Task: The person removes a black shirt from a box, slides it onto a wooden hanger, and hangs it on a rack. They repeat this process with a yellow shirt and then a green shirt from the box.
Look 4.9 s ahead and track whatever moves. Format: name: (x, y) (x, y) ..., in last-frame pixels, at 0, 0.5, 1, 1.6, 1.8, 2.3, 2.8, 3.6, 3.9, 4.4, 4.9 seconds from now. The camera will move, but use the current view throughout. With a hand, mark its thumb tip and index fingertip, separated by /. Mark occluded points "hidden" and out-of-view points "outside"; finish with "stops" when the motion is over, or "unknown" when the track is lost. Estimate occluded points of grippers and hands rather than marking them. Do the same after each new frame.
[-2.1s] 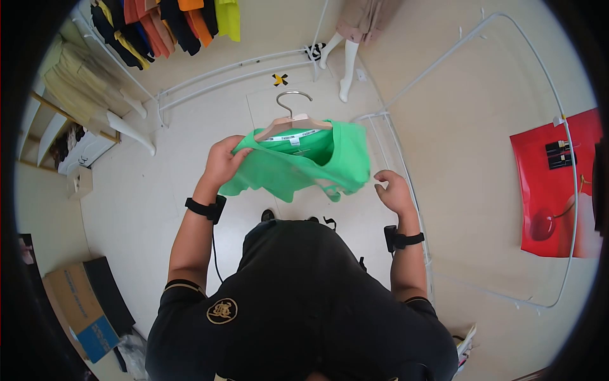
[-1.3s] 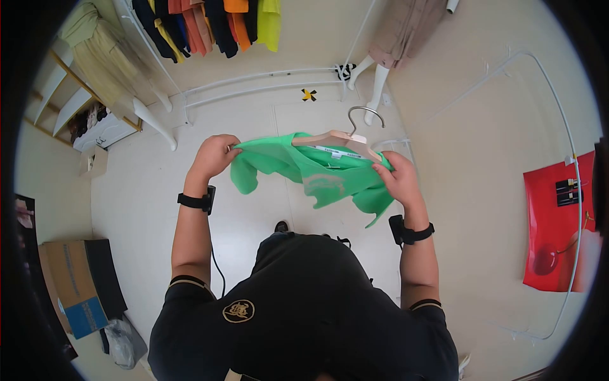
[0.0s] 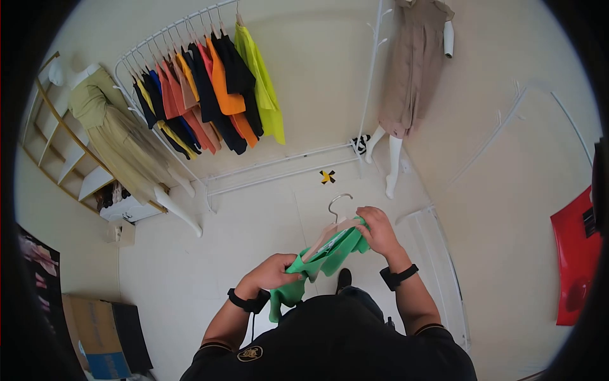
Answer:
green shirt: (325, 257) (339, 191) (313, 123) (281, 62) (274, 49) (270, 55) (267, 49) (260, 48) (260, 48) (260, 48) hidden
wooden hanger: (333, 230) (340, 156) (314, 83) (275, 24) (262, 12) (256, 18) (258, 11) (245, 16) (245, 16) (245, 16) hidden
neon yellow shirt on a hanger: (264, 86) (264, 86) (264, 86) (264, 86) (264, 86) (264, 86) (240, 67) (245, 47) (245, 47) (245, 47) hidden
left hand: (299, 278)/(305, 267) (320, 202)/(322, 196) (294, 115)/(296, 109) (285, 45)/(281, 42) (282, 31)/(275, 30) (268, 25)/(261, 23) (252, 37)/(246, 38) (248, 57)/(236, 53) (246, 116)/(236, 116) (234, 211)/(230, 215) (205, 249)/(201, 254)
right hand: (358, 227)/(359, 213) (363, 153)/(362, 137) (333, 91)/(329, 83) (278, 38)/(274, 30) (267, 28)/(263, 20) (259, 35)/(257, 26) (258, 23)/(255, 16) (268, 34)/(266, 25) (273, 49)/(271, 42) (207, 145)/(208, 142) (251, 174)/(254, 173)

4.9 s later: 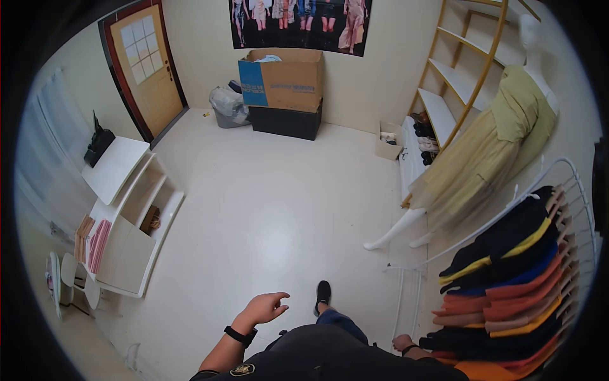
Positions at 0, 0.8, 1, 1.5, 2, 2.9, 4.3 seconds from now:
light blue garment: hidden hidden hidden hidden (303, 73) (303, 73) (275, 55)
white garment: hidden hidden hidden (291, 67) (291, 67) (291, 67) (270, 66)
left hand: (287, 307)/(288, 297) (265, 236)/(263, 238) (253, 235)/(253, 241) (254, 173)/(254, 177) (258, 144)/(258, 148) (252, 71)/(252, 70) (269, 55)/(269, 53)
right hand: (391, 341)/(391, 344) (366, 219)/(368, 221) (367, 213)/(368, 216) (349, 172)/(350, 175) (330, 116)/(331, 119) (301, 58)/(301, 59) (274, 55)/(274, 57)

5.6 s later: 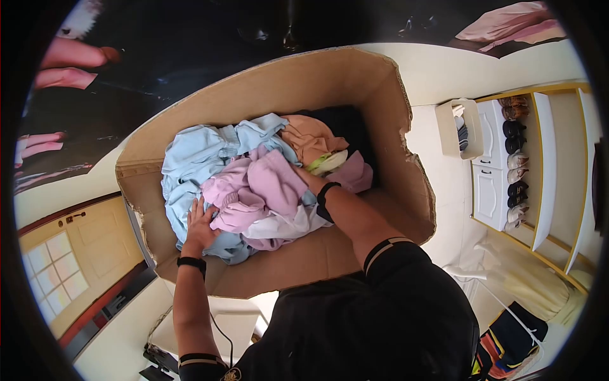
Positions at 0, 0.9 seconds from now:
peach-orange garment: (310, 137) (289, 134)
right hand: (284, 163)/(275, 170) (297, 158)/(301, 157)

